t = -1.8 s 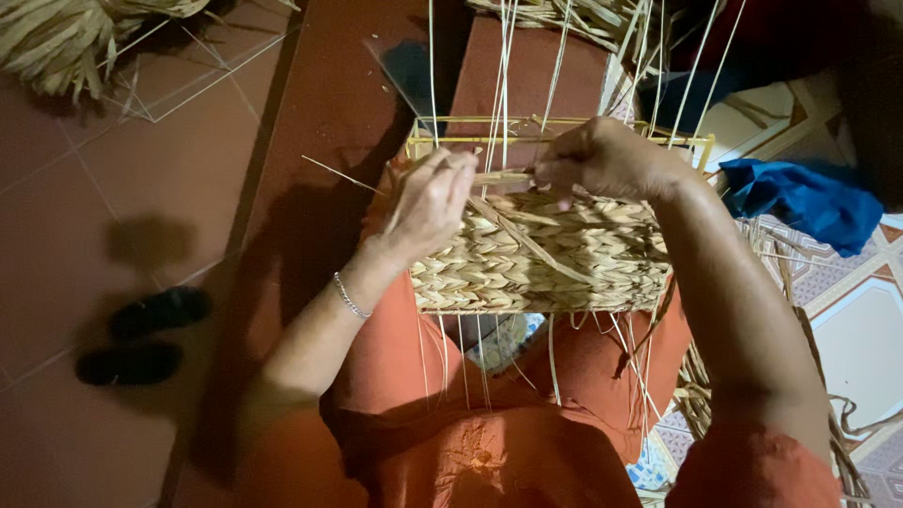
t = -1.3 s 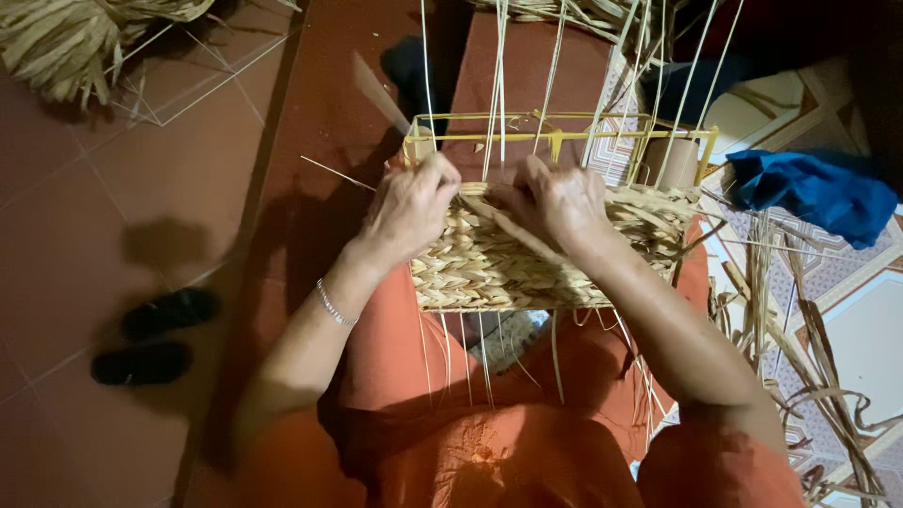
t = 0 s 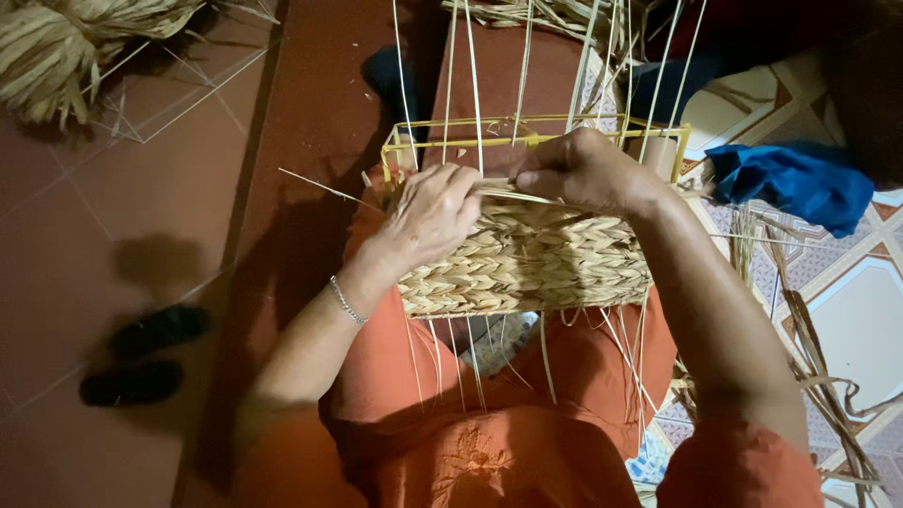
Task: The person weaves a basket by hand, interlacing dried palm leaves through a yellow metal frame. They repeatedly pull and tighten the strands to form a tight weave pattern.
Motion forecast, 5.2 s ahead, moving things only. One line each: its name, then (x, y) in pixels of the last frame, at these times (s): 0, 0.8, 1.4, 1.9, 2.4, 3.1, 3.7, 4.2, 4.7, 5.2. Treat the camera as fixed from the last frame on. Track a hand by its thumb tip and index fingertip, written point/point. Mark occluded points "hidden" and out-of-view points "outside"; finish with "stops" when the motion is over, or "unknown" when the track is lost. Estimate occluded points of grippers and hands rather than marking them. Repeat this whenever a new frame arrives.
dried palm leaf weaving strands: (515, 192) (538, 226) (584, 216) (533, 215) (563, 183) (541, 201) (550, 208) (568, 196) (568, 195) (576, 185)
left hand: (472, 194)/(474, 189) (440, 162)/(448, 130) (450, 166)/(456, 166) (473, 159)/(472, 159) (480, 226)/(502, 189) (480, 201)/(477, 188) (476, 172)/(469, 120) (498, 178)/(501, 177) (473, 189)/(500, 173) (483, 208)/(505, 171)
right hand: (522, 183)/(519, 179) (586, 238)/(589, 218) (730, 218)/(737, 226) (572, 250)/(572, 218) (546, 188)/(542, 182) (529, 189)/(539, 181) (526, 222)/(548, 205) (546, 233)/(540, 220) (537, 230)/(516, 203) (559, 198)/(547, 191)

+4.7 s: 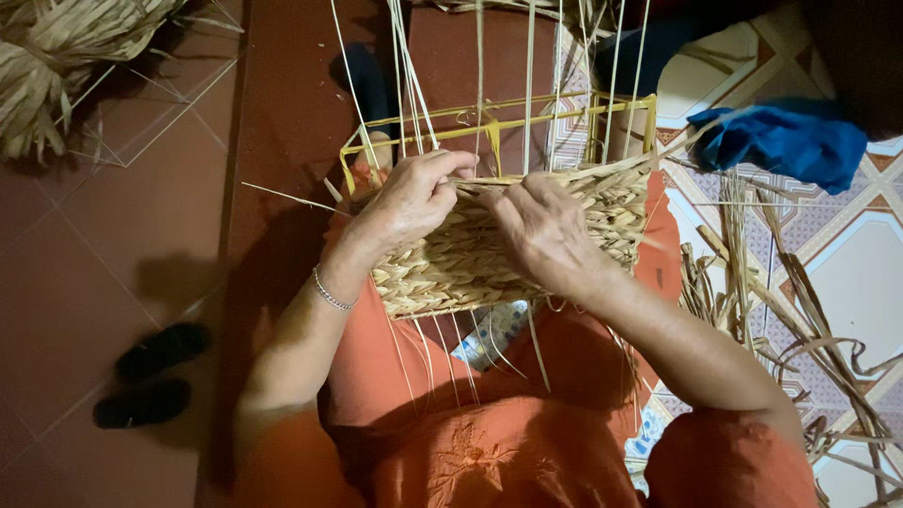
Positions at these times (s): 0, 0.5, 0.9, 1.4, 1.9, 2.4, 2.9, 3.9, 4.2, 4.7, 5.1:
woven basket on yellow metal frame: (498, 226) (500, 225) (499, 225) (499, 226) (496, 219) (489, 202) (478, 197) (492, 206) (509, 205) (490, 225) (487, 226)
dried palm leaf weaving strands: (543, 179) (548, 169) (551, 163) (566, 170) (531, 222) (524, 215) (511, 213) (524, 223) (547, 201) (549, 186) (542, 178)
small tied bundle of thin strips: (734, 237) (734, 237) (734, 237) (734, 237) (734, 237) (734, 237) (774, 286) (793, 258) stops
single dried palm leaf strip: hidden hidden hidden hidden (821, 360) (821, 360) (821, 360) (813, 351) (776, 259) (647, 187) (631, 174)
left hand: (447, 184)/(472, 164) (459, 202)/(477, 162) (466, 184)/(477, 174) (462, 169)/(458, 170) (452, 156)/(453, 138) (433, 147)/(431, 145) (425, 145)/(420, 146) (435, 160)/(435, 151) (440, 165)/(439, 158) (456, 203)/(449, 205) (453, 164)/(451, 160)
right hand: (515, 219)/(489, 194) (531, 185)/(517, 179) (530, 154)/(530, 160) (516, 177)/(541, 171) (618, 249)/(625, 255) (725, 275)/(730, 270) (765, 292)/(762, 284) (741, 252)/(753, 252) (637, 203)/(648, 199) (474, 187)/(498, 180) (493, 169)/(507, 161)

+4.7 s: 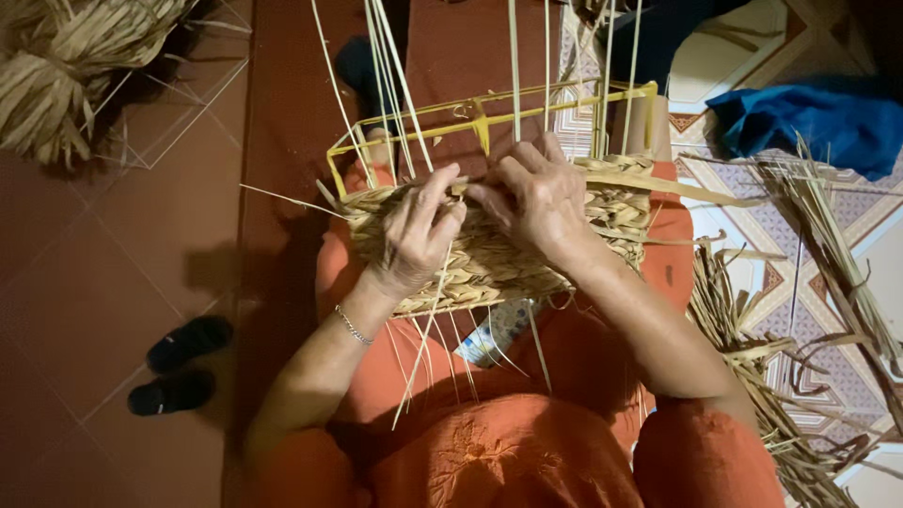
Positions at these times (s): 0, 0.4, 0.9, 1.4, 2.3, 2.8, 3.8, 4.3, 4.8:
woven basket on yellow metal frame: (491, 226) (489, 226) (491, 224) (485, 224) (490, 217) (497, 212) (472, 221) stops
dried palm leaf weaving strands: (550, 183) (544, 176) (547, 181) (522, 103) (525, 97) (527, 127) (524, 180) (535, 193) (570, 184)
single dried palm leaf strip: (649, 182) (633, 169) (611, 166) hidden hidden hidden hidden hidden hidden
left hand: (456, 205)/(449, 208) (454, 165)/(451, 161) (459, 172)/(480, 156) (453, 161)/(454, 137) (470, 164)/(466, 147) (487, 156)/(477, 175) (330, 199)/(314, 184) (321, 192)/(309, 179) (321, 195)/(308, 180)
right hand: (474, 189)/(498, 181) (492, 169)/(505, 161) (552, 217)/(546, 200) (503, 137)/(508, 129) (505, 136)/(500, 129) (500, 136)/(492, 126) (534, 139)/(534, 144) (601, 141)/(591, 163) (733, 151)/(686, 167)

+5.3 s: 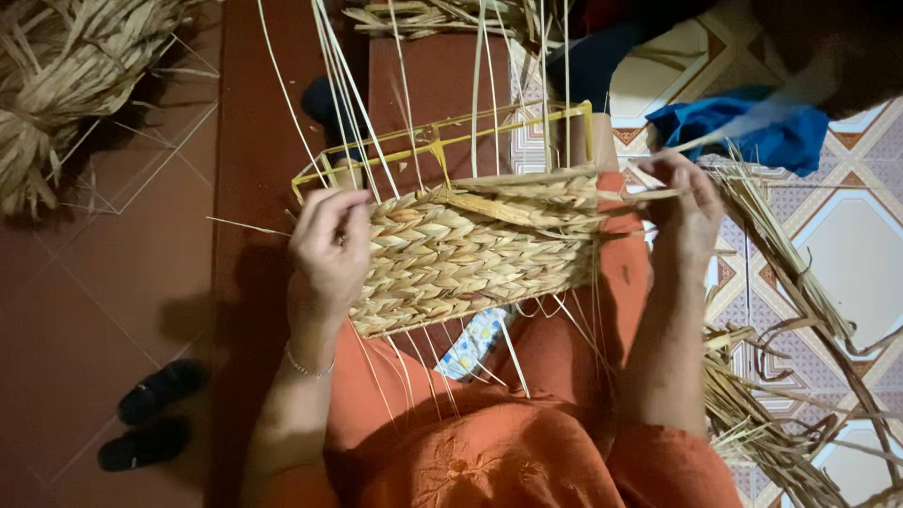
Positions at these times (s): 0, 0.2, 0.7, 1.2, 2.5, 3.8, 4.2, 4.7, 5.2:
woven basket on yellow metal frame: (454, 243) (449, 235) (450, 235) (450, 234) (450, 234) (455, 223) (466, 218) (455, 210) (461, 219)
dried palm leaf weaving strands: (543, 202) (534, 200) (522, 191) (531, 162) (541, 175) (544, 187) (562, 182) (563, 175) (546, 181)
left hand: (362, 205)/(364, 198) (434, 173)/(436, 163) (466, 160)/(468, 163) (481, 211)/(475, 192) (472, 164)/(484, 158) (487, 160)/(484, 156) (482, 153)/(481, 144) (485, 157)/(482, 150) (484, 177)/(483, 175)
right hand: (684, 164)/(664, 163) (633, 214)/(630, 211) (531, 214)/(538, 204) (534, 150)/(538, 146) (532, 208)/(529, 191) (592, 166)/(617, 163) (670, 248)/(671, 249) (671, 230)/(671, 232) (582, 159)/(581, 151)

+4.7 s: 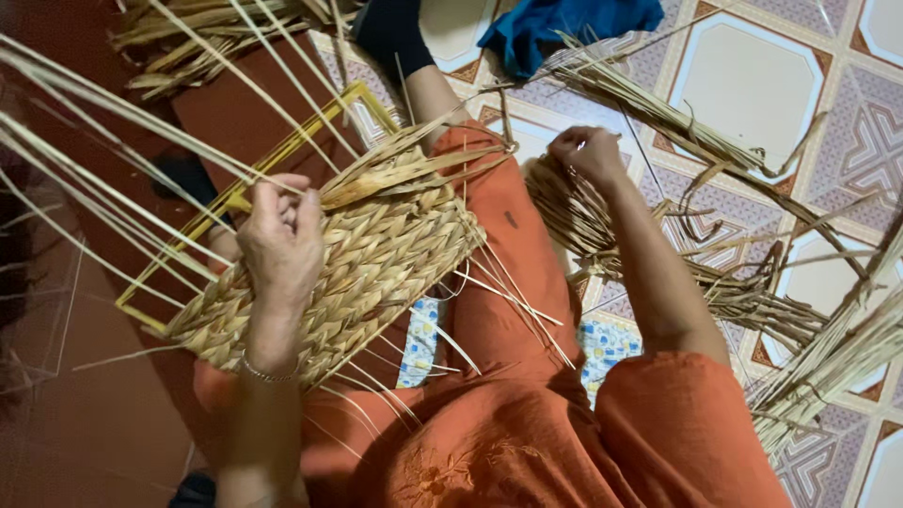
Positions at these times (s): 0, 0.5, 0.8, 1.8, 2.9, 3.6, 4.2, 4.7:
woven basket on yellow metal frame: (310, 257) (312, 265) (303, 272) (305, 270) (293, 274) (298, 275) (299, 272) (304, 270)
dried palm leaf weaving strands: (395, 167) (370, 187) (367, 187) (368, 183) (361, 190) (354, 192) (361, 185) (366, 187)
left hand: (308, 193)/(301, 188) (322, 210)/(317, 210) (328, 225)/(319, 239) (308, 185)/(277, 155) (293, 195)/(283, 195) (310, 218)/(314, 222) (321, 234)/(318, 237) (307, 182)/(301, 186)
right hand: (555, 147)/(556, 148) (378, 156)/(373, 148) (330, 195)/(339, 181) (376, 196)/(378, 182) (389, 243)/(392, 240) (324, 169)/(333, 169) (334, 183)/(339, 177) (346, 190)/(336, 183)

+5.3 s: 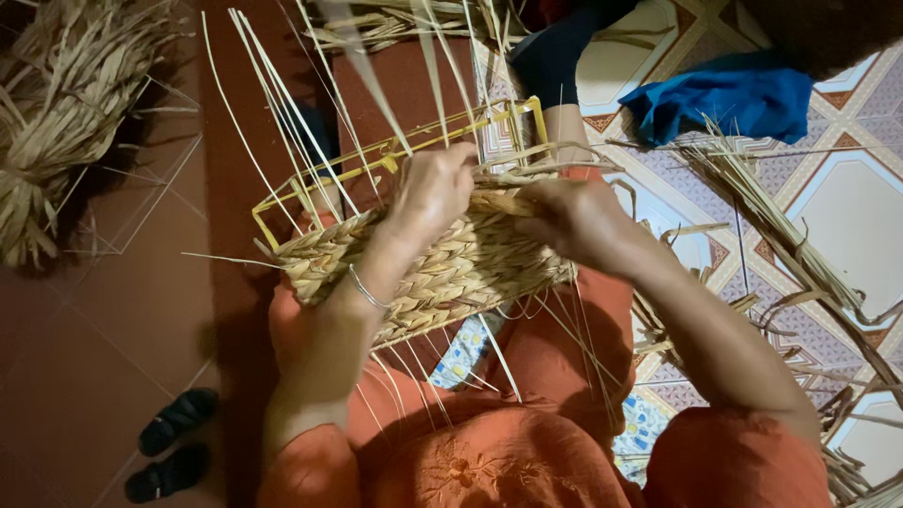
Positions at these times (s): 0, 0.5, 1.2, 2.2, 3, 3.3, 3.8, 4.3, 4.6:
dried palm leaf weaving strands: (515, 195) (545, 150) (545, 165) (561, 160) (579, 140) (559, 162) (544, 177) (561, 168) (553, 168)
left hand: (455, 171)/(472, 159) (495, 212)/(488, 188) (464, 171)/(467, 176) (485, 189)/(497, 157) (527, 194)/(495, 183) (499, 171)/(509, 155) (481, 168)/(491, 164) (493, 150)/(467, 103) (497, 145)/(492, 122)
right hand: (532, 224)/(526, 202) (514, 161)/(512, 143) (499, 167)/(536, 160) (558, 171)/(544, 156) (537, 138)/(550, 128) (549, 155)/(548, 151) (562, 172)/(565, 161) (613, 158)/(623, 134) (566, 194)/(570, 173)

